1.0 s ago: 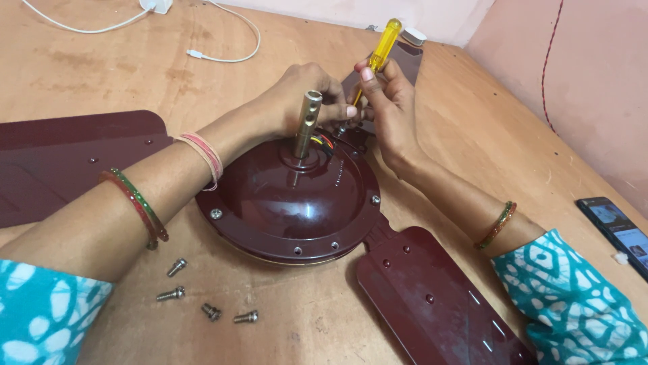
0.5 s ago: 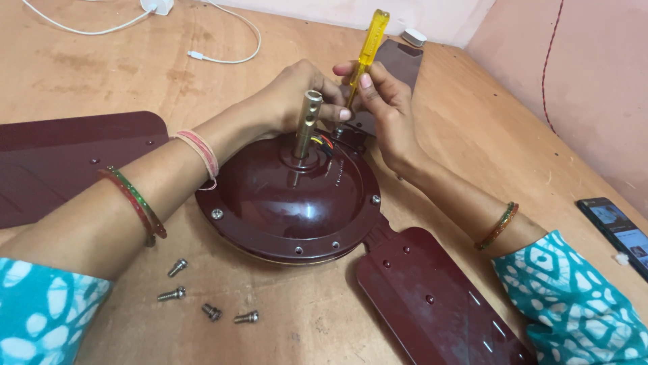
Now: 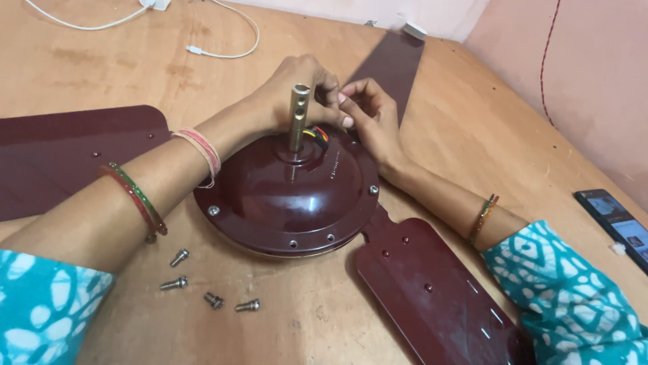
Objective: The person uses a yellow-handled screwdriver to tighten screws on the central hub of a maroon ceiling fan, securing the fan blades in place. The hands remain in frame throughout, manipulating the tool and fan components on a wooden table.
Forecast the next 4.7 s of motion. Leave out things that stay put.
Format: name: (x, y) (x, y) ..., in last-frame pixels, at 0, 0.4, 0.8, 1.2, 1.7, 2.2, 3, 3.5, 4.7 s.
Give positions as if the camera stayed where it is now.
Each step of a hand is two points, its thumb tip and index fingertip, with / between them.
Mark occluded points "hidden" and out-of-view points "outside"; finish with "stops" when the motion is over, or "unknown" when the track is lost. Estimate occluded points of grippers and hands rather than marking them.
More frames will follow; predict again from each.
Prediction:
maroon fan blade: (391, 71) (391, 71) (399, 75) (404, 78) (414, 82) (404, 80) (391, 83) (393, 81) (388, 84)
left hand: (343, 124)/(326, 114) (343, 126)/(330, 116) (338, 127)/(331, 119) (338, 127)/(332, 119) (339, 123)/(329, 120) (335, 121)/(321, 118) (312, 105)/(305, 103) (319, 96)/(305, 78) (322, 93)/(311, 84)
right hand: (343, 95)/(349, 90) (341, 106)/(339, 98) (337, 131)/(332, 114) (342, 134)/(337, 123) (349, 140)/(342, 124) (327, 133)/(327, 114) (317, 127)/(323, 100) (326, 99)/(329, 85) (318, 148)/(308, 109)

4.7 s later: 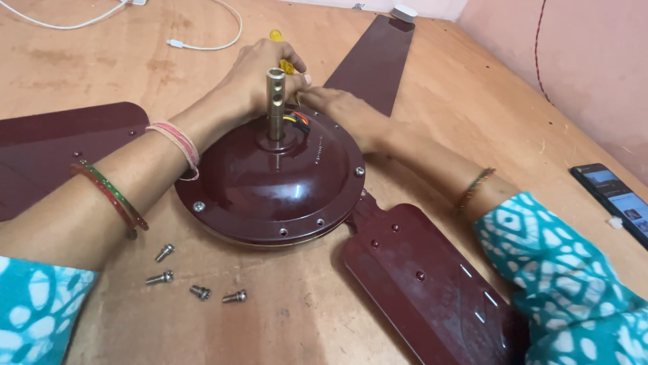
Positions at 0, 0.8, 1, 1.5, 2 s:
yellow-handled screwdriver: (287, 67) (291, 79) (290, 83) hidden hidden
maroon fan blade: (373, 67) (378, 62) (377, 60) (400, 65) (395, 72)
left hand: (307, 81)/(296, 73) (304, 91)/(299, 91) (300, 94)/(300, 96) (295, 95)/(304, 103) (297, 95)/(305, 103)
right hand: (306, 137)/(293, 98) (331, 136)/(316, 118) (355, 138)/(328, 118) (395, 134)/(374, 126) (426, 149)/(400, 95)

